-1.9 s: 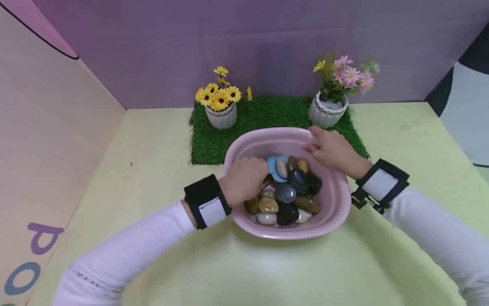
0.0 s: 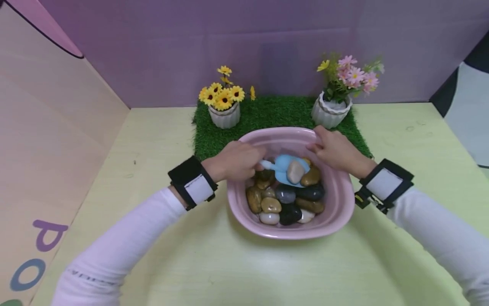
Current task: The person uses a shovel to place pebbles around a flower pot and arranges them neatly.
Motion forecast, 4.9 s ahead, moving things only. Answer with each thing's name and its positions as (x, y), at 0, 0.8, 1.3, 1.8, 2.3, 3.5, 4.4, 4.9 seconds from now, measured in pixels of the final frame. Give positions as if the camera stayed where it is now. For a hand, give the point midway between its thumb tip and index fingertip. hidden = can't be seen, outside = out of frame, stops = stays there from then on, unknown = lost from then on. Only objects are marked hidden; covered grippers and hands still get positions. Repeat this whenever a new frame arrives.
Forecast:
small blue shovel: (284, 168) (292, 175) (294, 181) (294, 188) (292, 177) (250, 124) (227, 120) (216, 126)
pale pinkish-gray pebble: (295, 171) (303, 174) (304, 179) (305, 186) (303, 175) (260, 120) (236, 115) (226, 121)
brown oval pebble: (310, 176) (317, 179) (320, 185) (321, 193) (320, 183) (277, 121) (251, 115) (240, 120)
left hand: (264, 166) (277, 176) (272, 182) (273, 188) (266, 176) (231, 133) (208, 129) (198, 134)

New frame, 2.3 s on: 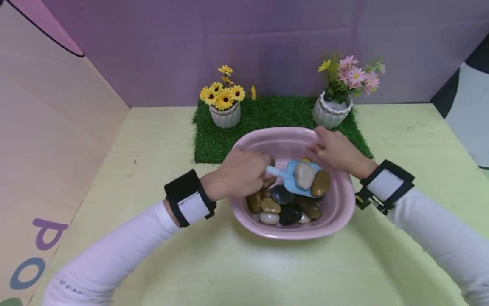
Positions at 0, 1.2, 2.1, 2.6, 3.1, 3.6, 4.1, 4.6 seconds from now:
small blue shovel: (293, 177) (251, 124) (228, 119) (217, 125) (207, 128) (201, 132) (195, 134) (196, 136)
pale pinkish-gray pebble: (304, 175) (261, 120) (237, 114) (227, 120) (216, 124) (210, 128) (204, 130) (204, 133)
brown oval pebble: (321, 183) (278, 121) (252, 114) (240, 119) (229, 124) (223, 127) (216, 130) (216, 133)
left hand: (266, 176) (232, 132) (209, 128) (199, 134) (192, 137) (185, 140) (181, 143) (182, 143)

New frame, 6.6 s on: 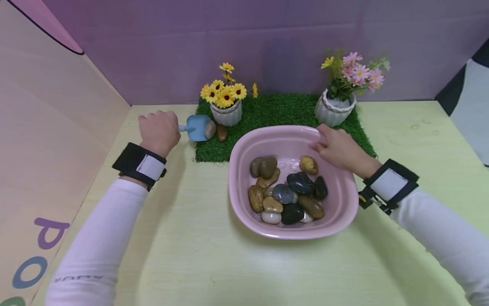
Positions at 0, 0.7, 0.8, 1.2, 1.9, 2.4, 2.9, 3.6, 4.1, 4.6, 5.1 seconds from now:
small blue shovel: (194, 128) (188, 122) (187, 119) (179, 98) (214, 79) (249, 102) (259, 127) (256, 141) (261, 143) (259, 151) (263, 160)
olive-brown pebble: (268, 166) (268, 166) (268, 166) (268, 166) (268, 166) (268, 166) (268, 166) (268, 166) (268, 166) (272, 168) (276, 175)
left hand: (172, 132) (164, 129) (164, 126) (161, 119) (189, 93) (219, 106) (235, 116) (236, 126) (241, 141) (240, 148) (245, 147)

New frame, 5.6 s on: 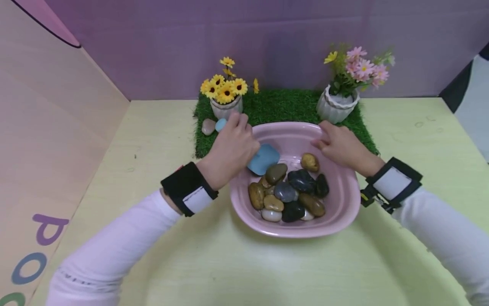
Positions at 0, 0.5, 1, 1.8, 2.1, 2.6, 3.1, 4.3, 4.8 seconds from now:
small blue shovel: (261, 157) (259, 159) (264, 163) (270, 166) (271, 166) (276, 167) (279, 169) (286, 183) (284, 187)
long tan pebble: (267, 182) (267, 182) (269, 182) (276, 174) (277, 175) (284, 174) (286, 178) (295, 190) (296, 191)
olive-brown pebble: (276, 173) (278, 173) (282, 173) (286, 175) (287, 175) (292, 173) (294, 175) (306, 198) (309, 199)
left hand: (241, 141) (242, 144) (247, 148) (255, 158) (254, 164) (261, 169) (264, 169) (271, 176) (265, 188)

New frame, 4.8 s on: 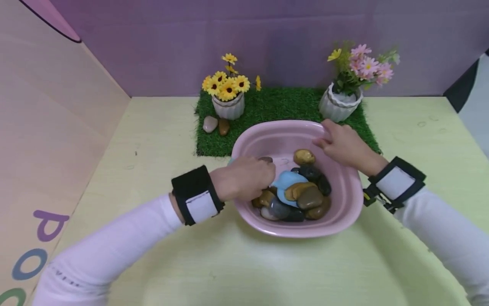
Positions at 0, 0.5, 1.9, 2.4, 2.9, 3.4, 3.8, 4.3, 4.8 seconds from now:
small blue shovel: (286, 185) (286, 186) (300, 191) (300, 191) (301, 187) (302, 182) (299, 168) (289, 147) (278, 134)
long tan pebble: (297, 190) (298, 189) (314, 188) (315, 188) (317, 184) (318, 176) (315, 162) (303, 138) (291, 124)
olive-brown pebble: (310, 198) (315, 197) (324, 201) (324, 201) (327, 197) (329, 189) (327, 174) (317, 147) (305, 132)
left hand: (266, 186) (266, 186) (276, 192) (275, 193) (273, 188) (272, 184) (270, 177) (258, 160) (253, 144)

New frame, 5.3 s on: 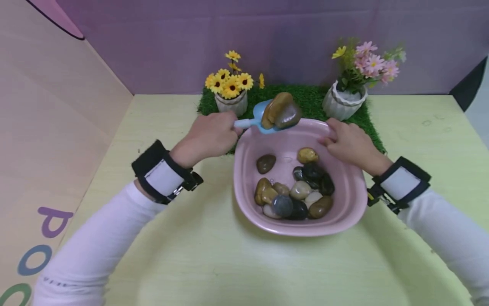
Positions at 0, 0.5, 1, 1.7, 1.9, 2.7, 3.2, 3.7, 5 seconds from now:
small blue shovel: (261, 120) (244, 111) (233, 111) (224, 118) (223, 122) (221, 131) (219, 130) (221, 129) (213, 127)
long tan pebble: (274, 109) (255, 100) (244, 100) (235, 107) (233, 113) (230, 124) (227, 124) (233, 125) (233, 125)
olive-brown pebble: (287, 116) (268, 106) (257, 105) (247, 113) (244, 117) (240, 126) (238, 125) (247, 123) (248, 123)
left hand: (238, 134) (229, 123) (214, 125) (207, 128) (207, 128) (203, 145) (202, 143) (202, 143) (193, 136)

